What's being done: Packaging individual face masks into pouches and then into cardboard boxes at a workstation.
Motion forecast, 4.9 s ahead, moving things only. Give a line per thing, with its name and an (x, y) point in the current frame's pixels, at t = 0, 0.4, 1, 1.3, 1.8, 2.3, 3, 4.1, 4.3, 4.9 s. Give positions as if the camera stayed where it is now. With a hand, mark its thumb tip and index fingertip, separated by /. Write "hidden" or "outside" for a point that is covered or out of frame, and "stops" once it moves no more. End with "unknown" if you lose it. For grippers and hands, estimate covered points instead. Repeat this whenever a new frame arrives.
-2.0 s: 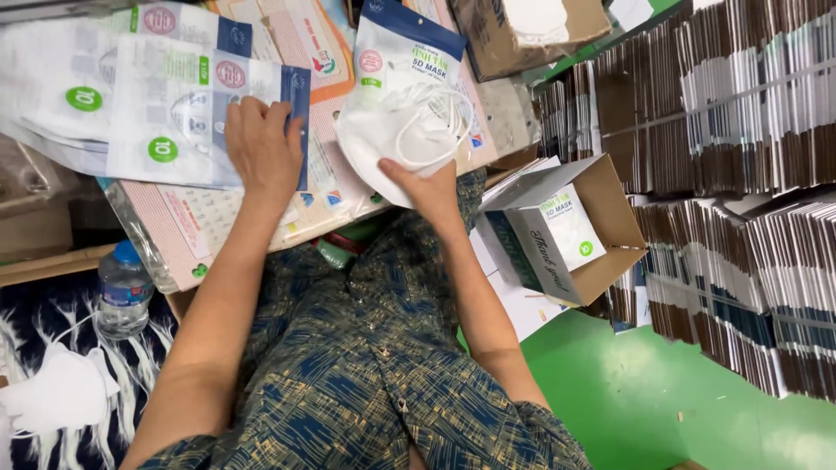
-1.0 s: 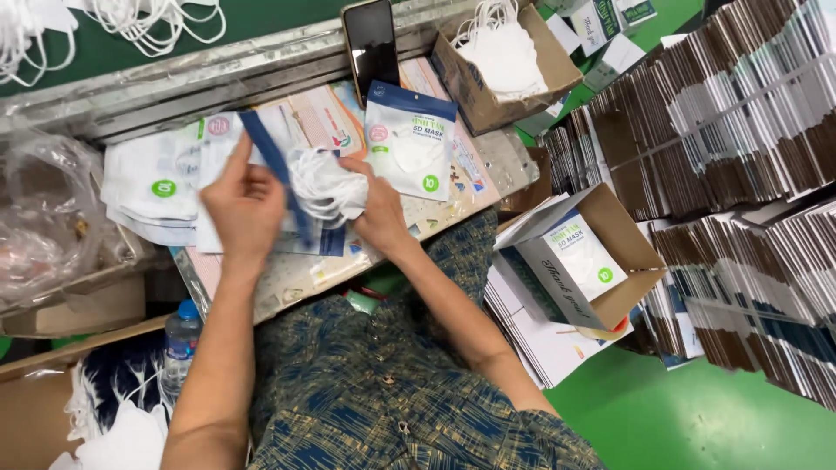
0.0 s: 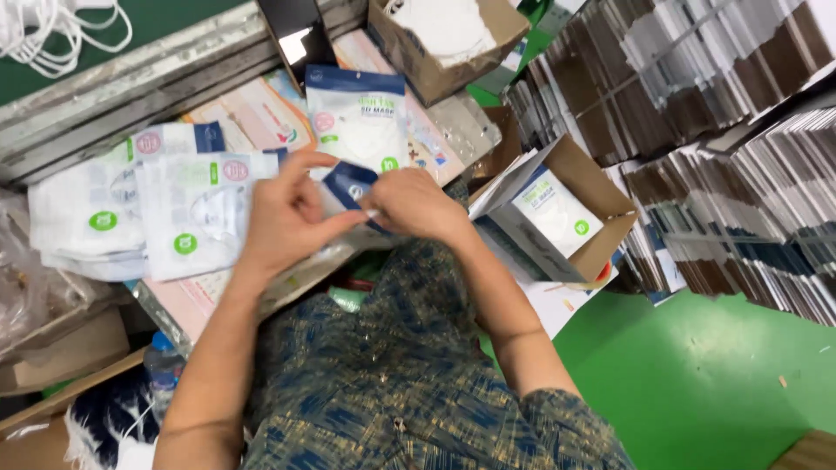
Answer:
stack of white face masks: (2, 31) (2, 31) (2, 31) (2, 31) outside (442, 227) (321, 206) (289, 194) (297, 179) (328, 214)
single white face mask: hidden hidden hidden hidden hidden hidden hidden outside (413, 1) hidden
white and blue mask pouch: (342, 206) (339, 204) (335, 186) (337, 104) (332, 90) stops
left hand: (364, 221)/(337, 160) (359, 205)/(354, 185) (317, 141)/(325, 141) (220, 17)/outside (99, 2)/outside (228, 186)/(255, 149) (338, 237)/(291, 181) (295, 209)/(271, 164) (315, 202)/(285, 136) (331, 226)/(327, 201)
right hand: (376, 211)/(370, 207) (374, 214)/(370, 207) (370, 174)/(381, 135) (347, 126)/(411, 54) (354, 111)/(358, 78) (373, 161)/(378, 128) (342, 229)/(337, 178) outside (440, 22)/(453, 15) (328, 219)/(327, 156)

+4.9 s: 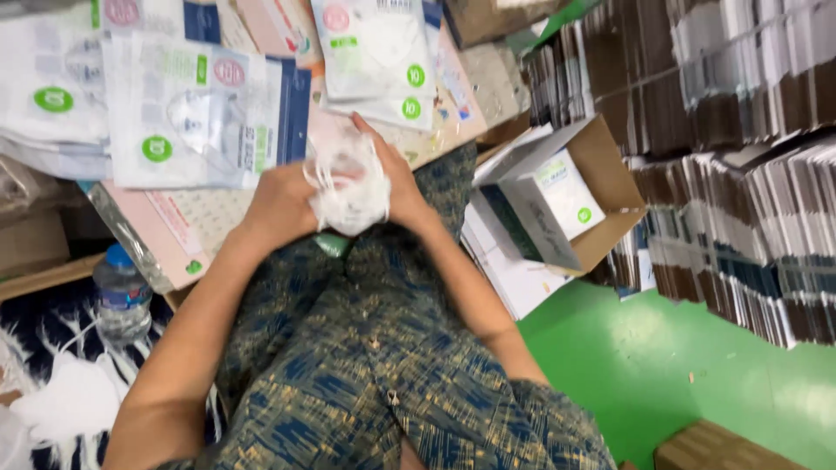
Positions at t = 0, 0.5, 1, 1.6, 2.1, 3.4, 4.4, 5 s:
stack of white face masks: (346, 180) (388, 121) (332, 132) (280, 134) hidden hidden hidden hidden
white and blue mask pouch: (205, 115) (177, 114) (138, 113) (232, 149) (330, 175) (383, 114) (421, 64) (431, 68)
left hand: (347, 194)/(348, 167) (291, 120)/(262, 101) (231, 104)/(230, 107) (263, 117)/(241, 67) (349, 165)/(342, 138) (393, 76)/(383, 75) (365, 3)/outside outside
right hand: (341, 183)/(352, 113) (372, 149)/(384, 129) (326, 168)/(341, 120) (302, 147)/(293, 109) (367, 174)/(354, 151) (409, 88)/(419, 80) (427, 43)/outside outside

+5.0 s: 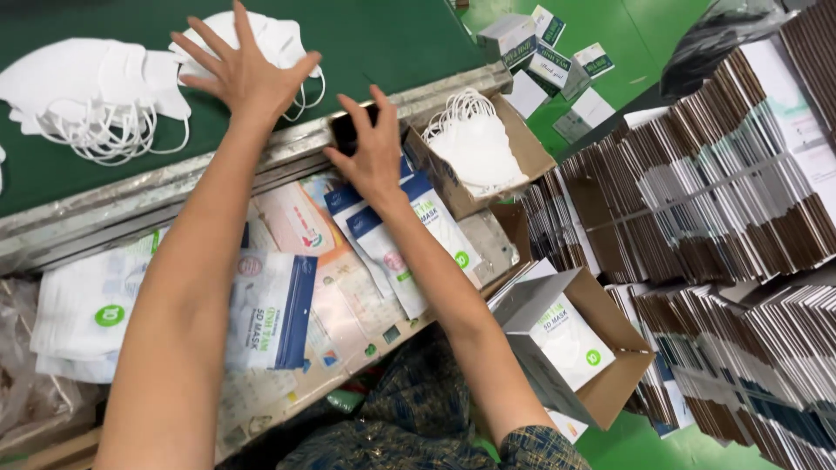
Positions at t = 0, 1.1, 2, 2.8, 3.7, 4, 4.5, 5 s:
stack of white face masks: (248, 52) (335, 261) (332, 385) (315, 286) hidden hidden hidden hidden
white and blue mask pouch: (251, 311) (251, 311) (251, 311) (215, 336) (321, 402) (351, 403) (403, 246) (392, 221)
left hand: (312, 65)/(233, 5) (251, 372)/(251, 312) (314, 404)/(330, 380) (267, 317)/(270, 314) (350, 389)/(344, 363) (368, 378)/(365, 366) (356, 206)/(359, 213) (337, 94)/(269, 31)
right hand: (326, 151)/(344, 94) (327, 313)/(332, 286) (307, 390)/(309, 324) (300, 327)/(310, 297) (361, 388)/(354, 376) (387, 384)/(393, 368) (453, 267)/(489, 247) (412, 246)/(460, 213)

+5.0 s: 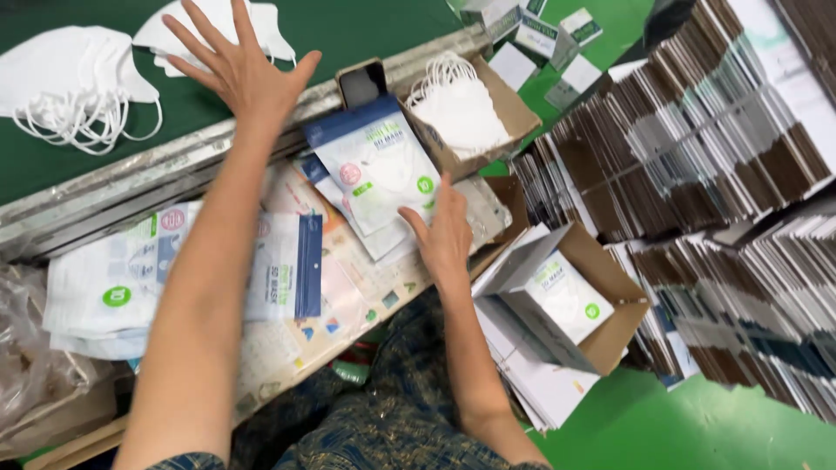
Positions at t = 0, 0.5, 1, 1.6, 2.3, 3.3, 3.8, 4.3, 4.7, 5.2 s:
stack of white face masks: (216, 34) (237, 3) (381, 344) (305, 328) (349, 327) (310, 303) (340, 333) hidden hidden hidden
white and blue mask pouch: (265, 265) (265, 265) (265, 265) (265, 265) (265, 265) (243, 314) (326, 362) (337, 350) (332, 343) (333, 286)
left hand: (307, 55)/outside (230, 42)/(221, 28) (229, 311)/(261, 252) (314, 350)/(295, 316) (338, 336)/(347, 314) (257, 319)/(239, 294) (345, 372)/(318, 304) (347, 340)/(343, 315) (340, 320)/(337, 308) (329, 270)/(327, 258)
right hand: (400, 211)/(447, 173) (422, 215)/(437, 188) (397, 296)/(377, 244) (345, 320)/(370, 258) (336, 326)/(346, 281) (313, 327)/(316, 301) (363, 355)/(363, 337) (380, 338)/(370, 321) (358, 322)/(360, 309) (349, 265)/(353, 260)

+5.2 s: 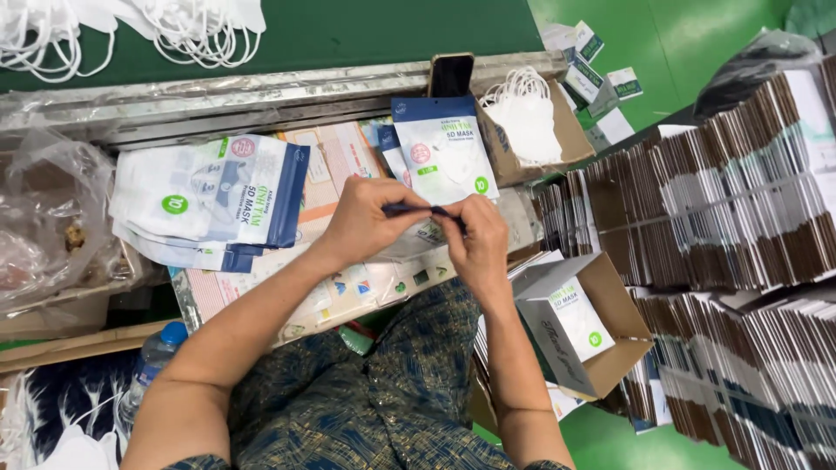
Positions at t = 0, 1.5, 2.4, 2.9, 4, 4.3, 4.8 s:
stack of white face masks: (202, 26) (407, 128) (357, 266) (362, 260) (363, 299) (385, 236) (379, 236)
white and blue mask pouch: (418, 232) (436, 160) stops
white and blue mask pouch: (209, 189) (209, 189) (209, 189) (209, 189) (209, 189) (189, 197) (292, 222)
left hand: (424, 215)/(424, 204) (363, 135)/(368, 114) (356, 288)/(348, 248) (363, 282)/(349, 237) (370, 296)/(382, 277) (281, 187)/(275, 186) (336, 234)/(339, 232)
right hand: (438, 217)/(445, 213) (449, 137)/(468, 88) (390, 264)/(455, 210) (374, 285)/(408, 221) (354, 285)/(373, 231) (377, 251)/(393, 228) (373, 245)/(376, 234)

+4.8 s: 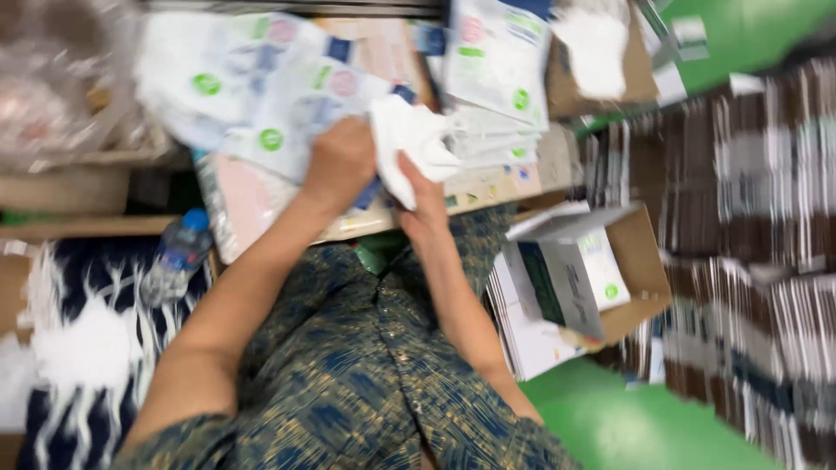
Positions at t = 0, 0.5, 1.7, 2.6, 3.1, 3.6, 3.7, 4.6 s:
stack of white face masks: (411, 146) (399, 163) hidden hidden hidden hidden hidden hidden
white and blue mask pouch: (320, 120) (384, 184) (434, 132) (420, 86) (420, 86) hidden hidden hidden
printed "Thank you" cardboard box: (588, 274) (588, 274) (588, 274) (573, 275) (578, 276) (552, 285) (552, 282) (542, 293)
orange tape dispenser: (595, 324) (595, 324) (595, 324) (595, 324) (595, 324) (583, 329) (577, 334) (574, 325)
left hand: (365, 140)/(369, 138) (407, 184)/(415, 139) (433, 59)/(425, 35) (573, 275)/(568, 246) (561, 287)/(564, 212) (549, 268)/(556, 223) (550, 270)/(559, 227) (598, 266)/(578, 274)
right hand: (400, 160)/(403, 149) (413, 197)/(411, 188) (473, 151)/(573, 95) (616, 311)/(596, 304) (612, 288)/(633, 278) (551, 330)/(565, 330) (547, 337)/(562, 340) (594, 363)/(586, 350)

